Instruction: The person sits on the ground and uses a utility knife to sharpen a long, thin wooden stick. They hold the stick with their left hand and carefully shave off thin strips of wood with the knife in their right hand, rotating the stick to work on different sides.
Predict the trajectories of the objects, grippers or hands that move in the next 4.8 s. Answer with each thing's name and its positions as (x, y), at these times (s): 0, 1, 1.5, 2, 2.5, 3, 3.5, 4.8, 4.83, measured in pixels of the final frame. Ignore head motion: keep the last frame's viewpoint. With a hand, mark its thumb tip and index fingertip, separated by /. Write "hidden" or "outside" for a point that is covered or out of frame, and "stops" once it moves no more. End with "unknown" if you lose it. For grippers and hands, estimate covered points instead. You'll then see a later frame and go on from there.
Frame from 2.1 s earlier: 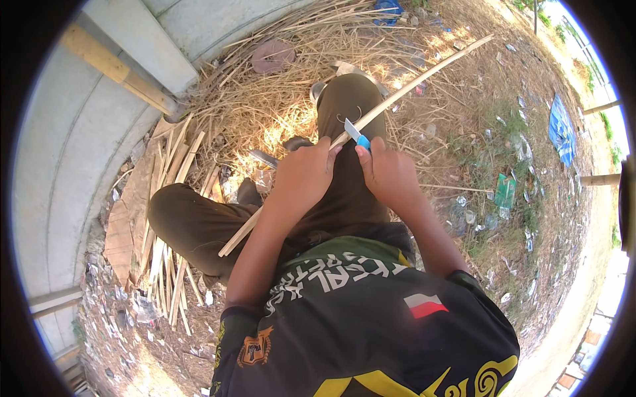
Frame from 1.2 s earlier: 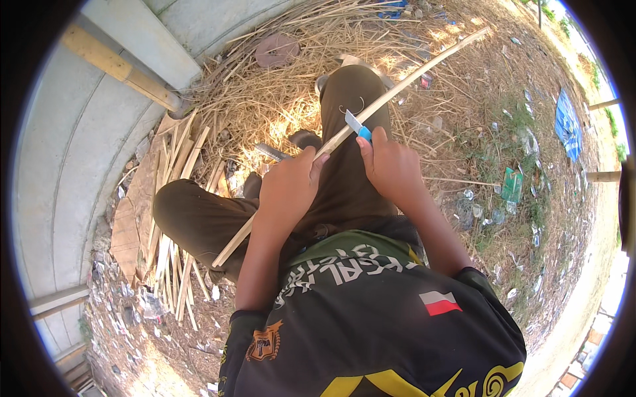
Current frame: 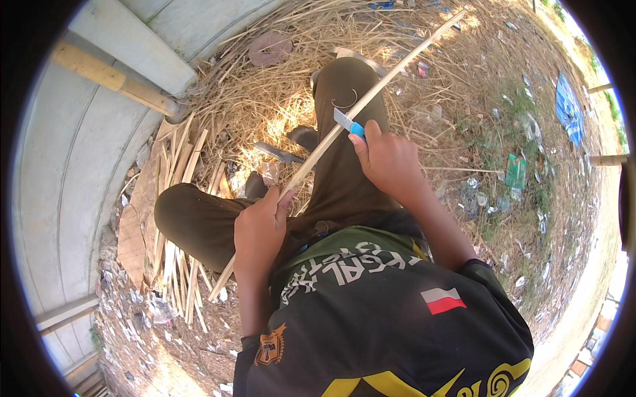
long thin wooden stick: (324, 145) (305, 163) (295, 170) (283, 169) (282, 170) (292, 159) (327, 133) (346, 117) (347, 117)
blue utility knife: (355, 128) (355, 127) (356, 126) (357, 124) (363, 118) (367, 115) (368, 119) (363, 123) (364, 123)
left hand: (290, 195)/(276, 206) (252, 236)/(242, 244) (225, 256)/(217, 263) (199, 264)/(194, 271) (192, 277)/(190, 281) (222, 239)/(216, 245) (289, 180)/(278, 184) (326, 143)/(314, 145) (325, 143)/(314, 146)
right hand: (353, 138)/(373, 142) (351, 139)/(373, 143) (350, 137)/(373, 143) (350, 134)/(373, 143) (361, 128)/(379, 138) (365, 124)/(380, 138) (364, 127)/(380, 141) (360, 132)/(379, 142) (360, 132)/(379, 141)

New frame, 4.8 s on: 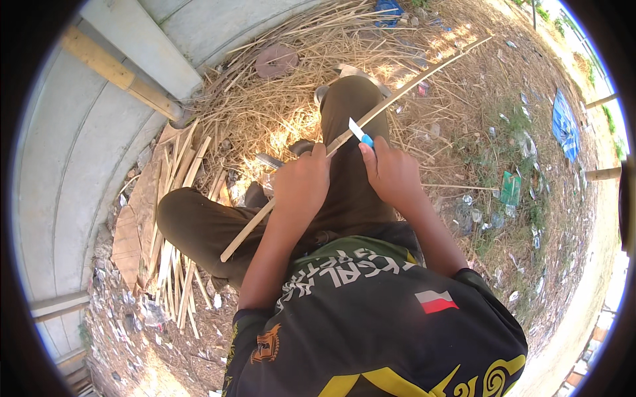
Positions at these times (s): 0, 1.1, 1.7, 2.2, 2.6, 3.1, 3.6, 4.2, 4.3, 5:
long thin wooden stick: (350, 133) (309, 171) (286, 191) (276, 186) (285, 176) (325, 145) (348, 125) (349, 131) (352, 133) (353, 146)
blue utility knife: (366, 139) (366, 136) (369, 132) (368, 133) (373, 130) (368, 134) (367, 137) (379, 138) (382, 139) (367, 147)
left hand: (328, 157)/(317, 159) (259, 229)/(250, 238) (220, 284)/(201, 296) (196, 285)/(178, 298) (217, 260)/(198, 273) (291, 187)/(277, 195) (330, 148)/(316, 157) (332, 154)/(318, 159) (334, 155)/(321, 160) (339, 163)/(326, 170)
right hand: (362, 148)/(379, 157) (362, 144)/(378, 156) (364, 141)/(379, 154) (363, 142)/(377, 155) (372, 137)/(381, 154) (366, 142)/(379, 155) (365, 145)/(381, 157) (373, 147)/(382, 158) (375, 147)/(383, 158) (364, 156)/(382, 164)

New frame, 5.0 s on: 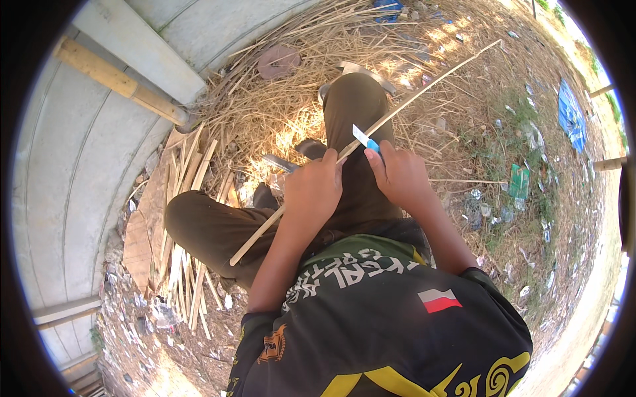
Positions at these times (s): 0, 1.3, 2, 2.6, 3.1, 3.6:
long thin wooden stick: (356, 144) (322, 170) (294, 194) (287, 196) (309, 173) (331, 144)
blue utility knife: (371, 144) (368, 137) (374, 132) (381, 130) (381, 133) (374, 136)
left hand: (342, 162)/(330, 169) (278, 223)/(269, 229) (216, 289)/(210, 288) (208, 288)/(203, 288) (258, 231)/(250, 237) (303, 180)/(290, 190)
right hand: (367, 154)/(386, 160) (365, 147)/(381, 158) (372, 141)/(382, 155) (381, 137)/(387, 155) (378, 139)/(387, 157) (372, 144)/(386, 158)

